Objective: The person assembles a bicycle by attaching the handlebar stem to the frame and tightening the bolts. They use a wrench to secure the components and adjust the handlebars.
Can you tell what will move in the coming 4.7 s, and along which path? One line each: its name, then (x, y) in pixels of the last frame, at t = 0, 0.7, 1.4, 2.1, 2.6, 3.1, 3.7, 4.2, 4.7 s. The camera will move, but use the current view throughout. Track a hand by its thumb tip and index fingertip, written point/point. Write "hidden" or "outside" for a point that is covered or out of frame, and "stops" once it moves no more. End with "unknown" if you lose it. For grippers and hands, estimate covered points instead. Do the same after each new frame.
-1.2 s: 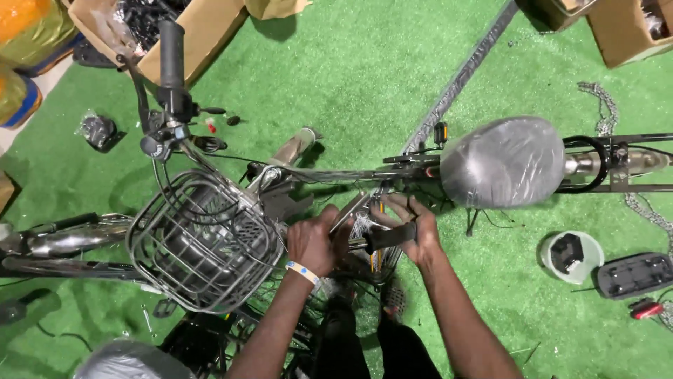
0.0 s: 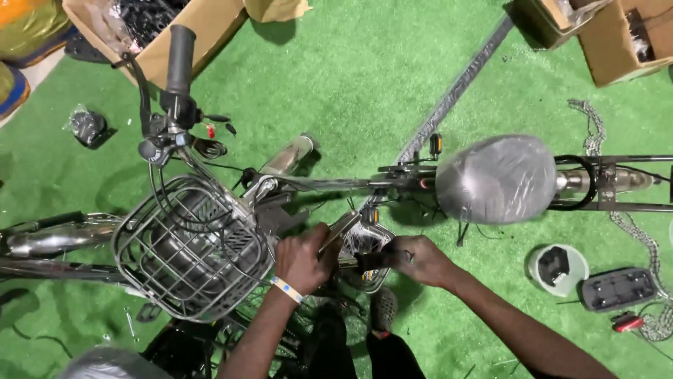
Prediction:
black rubber handlebar grip: (383, 259) (371, 273) (378, 258) (386, 258) (383, 258) (379, 257) (379, 257) (378, 252) (377, 262)
silver metal wrench: (341, 231) (332, 231) (334, 224) (340, 227) (326, 214) (334, 219) stops
left hand: (335, 246)/(326, 238) (321, 255)/(320, 242) (320, 247)/(323, 238) (329, 249)/(323, 244) (321, 245)/(311, 246) (332, 235)/(321, 239) (324, 240)/(320, 245) (331, 241)/(319, 239) (329, 239)/(323, 233)
right hand: (385, 258)/(386, 258) (356, 284)/(367, 279) (400, 221)/(377, 221) (432, 219)/(410, 216) (331, 207)/(313, 213) (520, 257)/(500, 247) (547, 266)/(524, 259) (398, 245)/(390, 235) (379, 274)/(391, 265)

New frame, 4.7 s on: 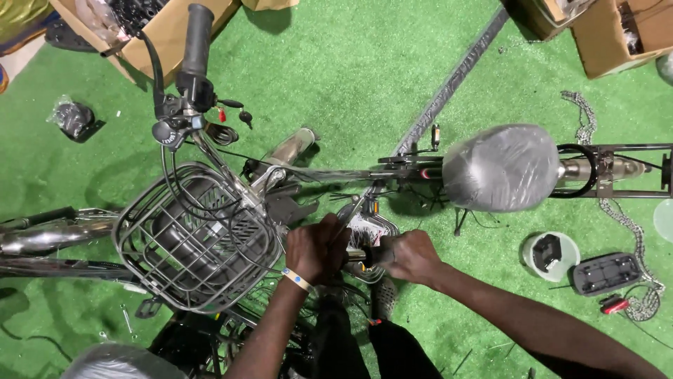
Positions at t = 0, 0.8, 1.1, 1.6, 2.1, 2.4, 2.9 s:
black rubber handlebar grip: (389, 256) (383, 250) (380, 250) (383, 245) (384, 248) (381, 248) (376, 246)
right hand: (390, 268)/(401, 259) (380, 260)/(387, 246) (380, 262)/(391, 254) (371, 262)/(379, 242) (387, 258)/(389, 247) (375, 265)/(390, 257) (384, 252)/(366, 237)

